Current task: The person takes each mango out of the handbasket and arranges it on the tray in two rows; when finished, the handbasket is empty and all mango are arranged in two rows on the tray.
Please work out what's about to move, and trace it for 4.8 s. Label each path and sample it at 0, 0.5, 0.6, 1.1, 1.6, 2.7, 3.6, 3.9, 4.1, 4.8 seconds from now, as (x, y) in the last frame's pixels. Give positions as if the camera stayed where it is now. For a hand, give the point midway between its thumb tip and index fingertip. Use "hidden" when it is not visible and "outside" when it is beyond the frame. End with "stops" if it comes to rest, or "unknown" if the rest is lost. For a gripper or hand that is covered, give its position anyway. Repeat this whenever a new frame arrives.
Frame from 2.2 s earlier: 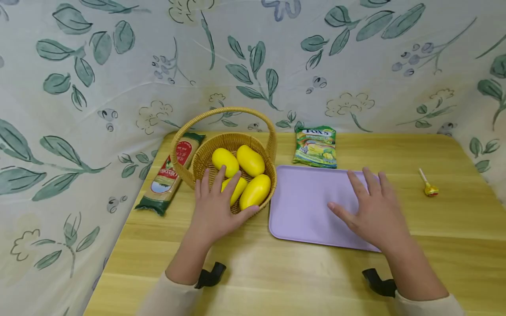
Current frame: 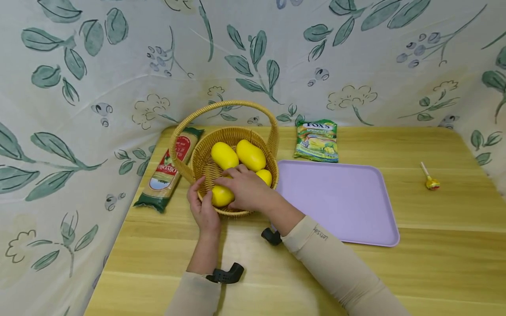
yellow mango: (226, 193) (226, 193) (226, 193) (227, 180) (240, 168) (308, 161) (295, 165) (289, 168) stops
right hand: (225, 195) (225, 194) (225, 194) (228, 182) (241, 171) (315, 145) (304, 154) (298, 159) stops

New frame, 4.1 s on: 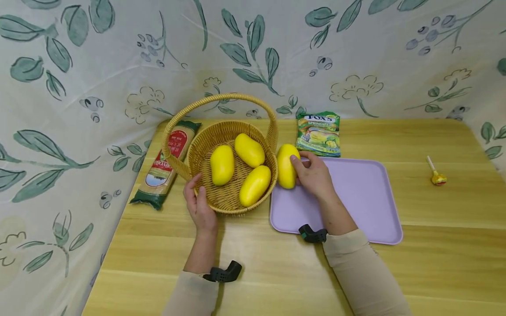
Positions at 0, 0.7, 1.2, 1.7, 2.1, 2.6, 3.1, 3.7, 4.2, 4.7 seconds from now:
yellow mango: (255, 185) (255, 185) (255, 185) (255, 185) (255, 185) (244, 190) (232, 194) (230, 193) (237, 179) (265, 184)
right hand: (299, 155) (300, 154) (306, 152) (278, 173) (243, 187) (242, 190) (239, 193) (239, 190) (247, 179) (272, 184)

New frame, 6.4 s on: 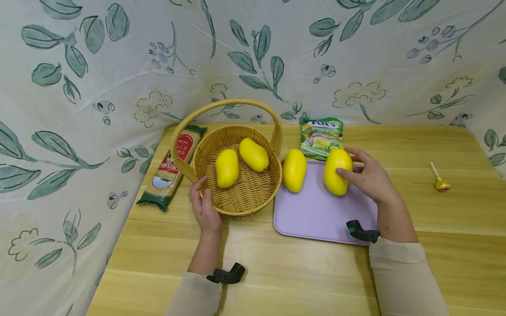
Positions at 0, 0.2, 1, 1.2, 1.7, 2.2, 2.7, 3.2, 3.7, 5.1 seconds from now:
yellow mango: (227, 168) (227, 168) (227, 168) (227, 168) (227, 168) (227, 168) (227, 168) (225, 164) (225, 165) (229, 154)
right hand: (346, 157) (347, 158) (349, 158) (350, 156) (311, 166) (242, 189) (218, 163) (218, 162) (219, 168) (230, 156)

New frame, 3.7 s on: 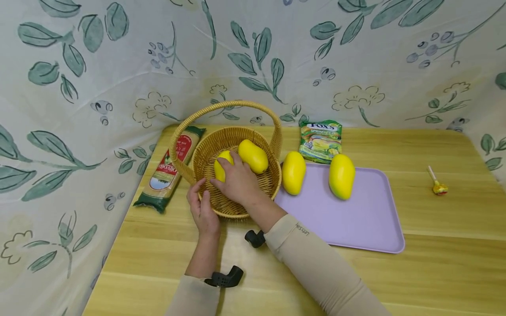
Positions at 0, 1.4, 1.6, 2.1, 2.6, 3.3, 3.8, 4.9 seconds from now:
yellow mango: (224, 167) (229, 156) (236, 158) (260, 177) (280, 206) (302, 196) (294, 211) (287, 214)
right hand: (218, 169) (230, 158) (237, 159) (260, 174) (276, 196) (306, 182) (299, 198) (295, 201)

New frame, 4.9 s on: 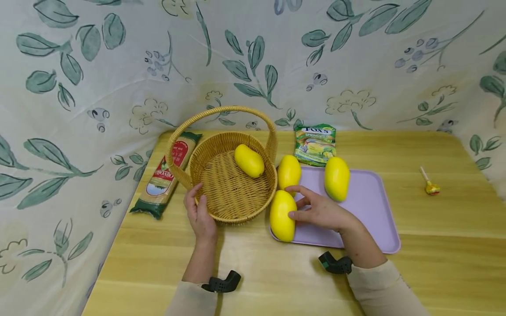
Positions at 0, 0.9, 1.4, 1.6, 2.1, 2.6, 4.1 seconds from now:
yellow mango: (249, 161) (249, 161) (249, 161) (249, 161) (235, 159) (231, 163) (256, 168)
right hand: (291, 203) (290, 201) (232, 197) (227, 175) (232, 153) (233, 165) (270, 163)

